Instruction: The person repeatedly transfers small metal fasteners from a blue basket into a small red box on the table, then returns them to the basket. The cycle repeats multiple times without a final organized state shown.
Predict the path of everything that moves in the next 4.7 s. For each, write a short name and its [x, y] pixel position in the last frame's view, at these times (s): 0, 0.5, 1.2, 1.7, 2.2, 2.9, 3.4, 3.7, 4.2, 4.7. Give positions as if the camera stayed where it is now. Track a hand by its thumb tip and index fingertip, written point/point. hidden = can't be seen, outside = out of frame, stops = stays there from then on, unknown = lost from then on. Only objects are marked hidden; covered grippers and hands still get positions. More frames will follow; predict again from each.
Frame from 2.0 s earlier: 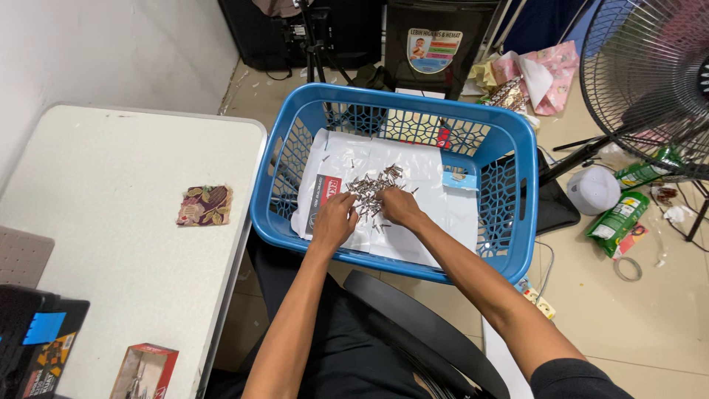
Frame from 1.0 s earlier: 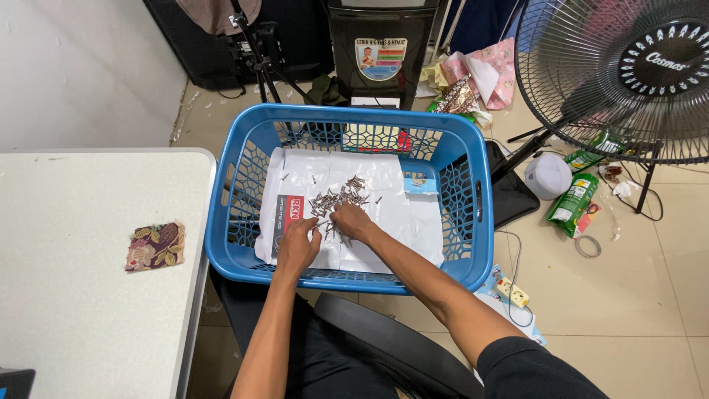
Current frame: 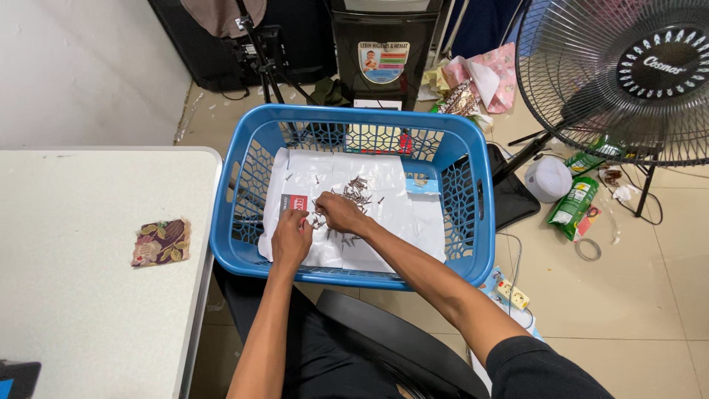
small bunch of metal screws: [315, 211] [248, 241] [171, 324] [104, 391] outside outside outside outside outside outside
left hand: [307, 222]/[307, 214] [246, 250]/[248, 241] [167, 332]/[165, 322] outside/[102, 391] outside outside outside outside outside outside
right hand: [322, 210]/[321, 210] [258, 241]/[254, 238] [179, 316]/[174, 314] [109, 384]/[104, 382] outside outside outside outside outside outside

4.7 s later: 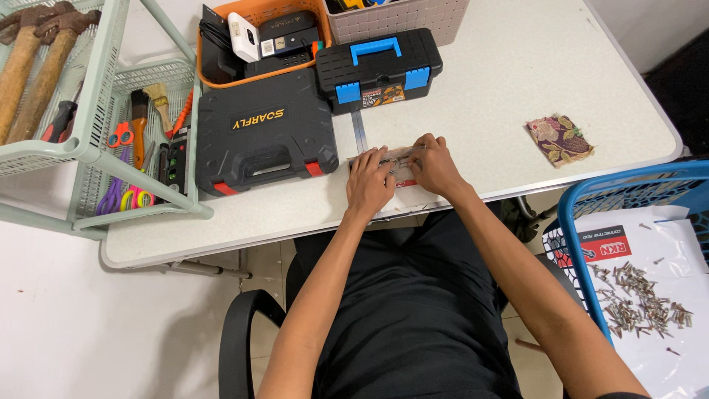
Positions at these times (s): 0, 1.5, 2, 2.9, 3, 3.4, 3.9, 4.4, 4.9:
left hand: [387, 176]/[391, 165] [388, 175]/[392, 167] [388, 176]/[392, 167] [436, 175]/[438, 160] [442, 177]/[445, 162] [478, 185]/[484, 172] [566, 221]/[578, 211] [647, 308]/[665, 302] [665, 336]/[676, 331]
right hand: [413, 165]/[411, 162] [413, 166]/[411, 160] [414, 165]/[411, 159] [443, 172]/[449, 147] [450, 175]/[455, 151] [489, 191]/[493, 166] [586, 229]/[594, 206] [680, 317]/[690, 302] [676, 342]/[682, 333]

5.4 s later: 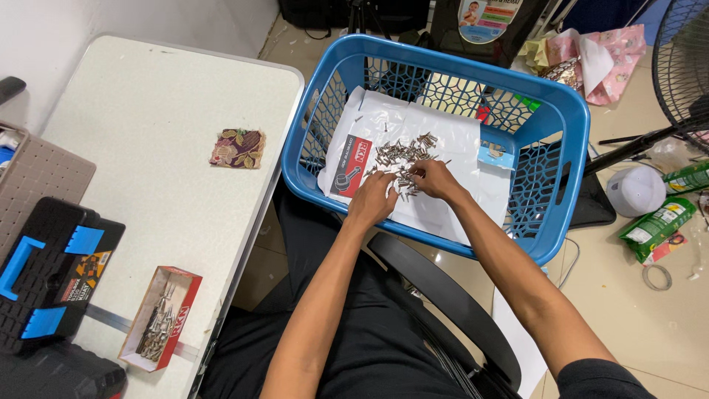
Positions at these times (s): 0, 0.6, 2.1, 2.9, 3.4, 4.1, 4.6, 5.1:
small bunch of metal screws: hidden hidden [393, 173] [262, 183] [186, 227] [116, 296] [110, 311] [128, 295]
left hand: [393, 189]/[394, 175] [392, 187]/[394, 174] [389, 176]/[388, 166] [259, 187]/[259, 182] [186, 233]/[187, 226] [120, 303]/[114, 295] [102, 341]/[95, 331] [121, 311]/[115, 300]
right hand: [416, 177]/[412, 172] [412, 187]/[405, 181] [399, 180]/[401, 173] [265, 180]/[264, 175] [187, 229]/[186, 222] [115, 296]/[118, 296] [119, 295]/[120, 292] [146, 284]/[136, 287]

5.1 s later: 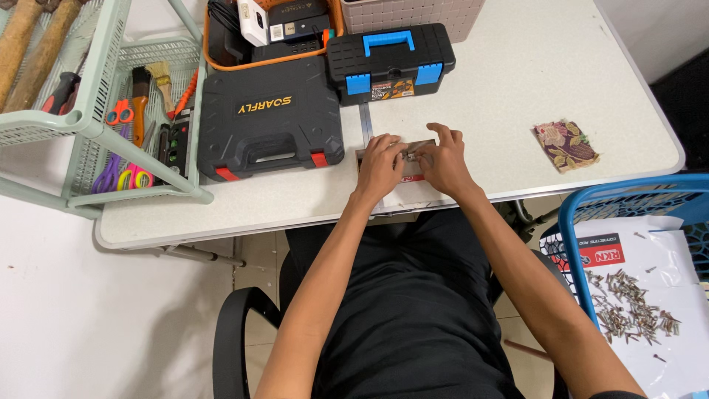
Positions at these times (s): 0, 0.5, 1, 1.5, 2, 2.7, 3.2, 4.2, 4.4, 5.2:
left hand: [399, 157]/[404, 148] [394, 162]/[403, 152] [396, 162]/[402, 154] [396, 163]/[401, 159] [396, 165]/[401, 159] [406, 166]/[403, 160] [404, 165]/[406, 160] [424, 158]/[419, 156] [453, 164]/[453, 154] [607, 259]/[633, 242]
right hand: [424, 161]/[419, 155] [418, 164]/[414, 157] [416, 162]/[412, 156] [418, 161]/[418, 154] [419, 162]/[418, 155] [420, 162]/[419, 157] [432, 160]/[427, 153] [442, 172]/[438, 161] [464, 177]/[463, 159] [616, 273]/[626, 254]

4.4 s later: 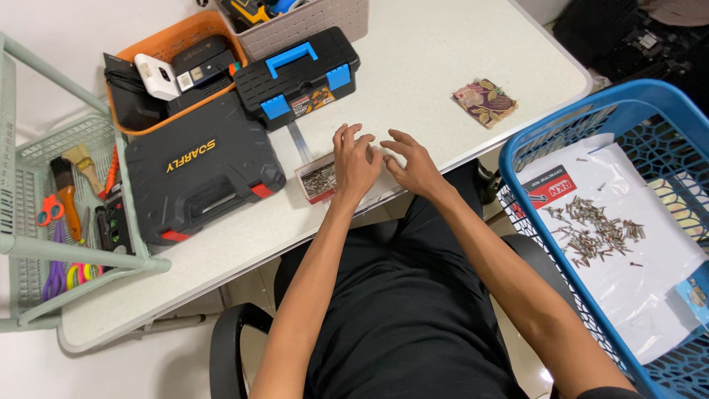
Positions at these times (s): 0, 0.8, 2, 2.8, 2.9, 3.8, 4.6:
left hand: [374, 150]/[372, 141] [530, 194]/[545, 172] [574, 239]/[578, 229] [577, 251]/[585, 243] [578, 251]/[596, 248] [596, 243]/[602, 237] [593, 244]/[595, 238]
right hand: [387, 159]/[382, 143] [540, 204]/[542, 184] [595, 239]/[595, 234] [600, 258]/[595, 253] [597, 256]/[592, 252] [571, 252]/[568, 250] [571, 256]/[571, 252]

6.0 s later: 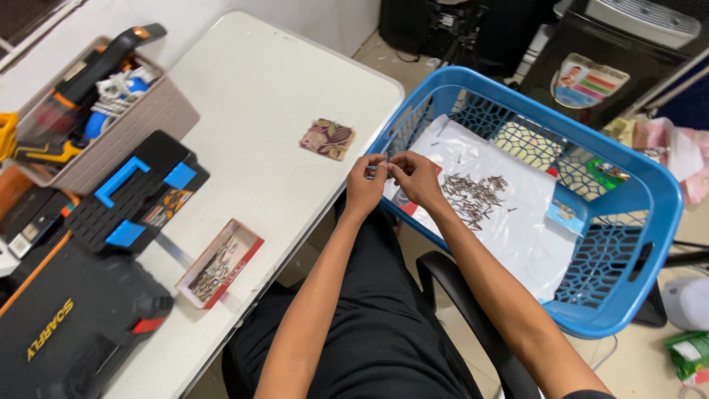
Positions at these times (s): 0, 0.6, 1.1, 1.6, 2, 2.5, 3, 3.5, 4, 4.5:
small bunch of metal screws: [385, 165] [307, 187] [249, 207] [207, 232] [190, 242] [180, 242] [185, 237] [200, 233] stops
left hand: [384, 163]/[383, 158] [304, 187]/[309, 186] [245, 209]/[251, 207] [199, 235]/[204, 232] [185, 245]/[188, 242] [177, 247]/[182, 243] [183, 244]/[186, 241] [196, 248]/[195, 240] stops
right hand: [388, 167]/[390, 166] [307, 189]/[306, 185] [253, 207]/[253, 203] [212, 229]/[211, 225] [196, 242]/[194, 238] [187, 244]/[184, 241] [193, 237]/[192, 232] [218, 226]/[212, 225] stops

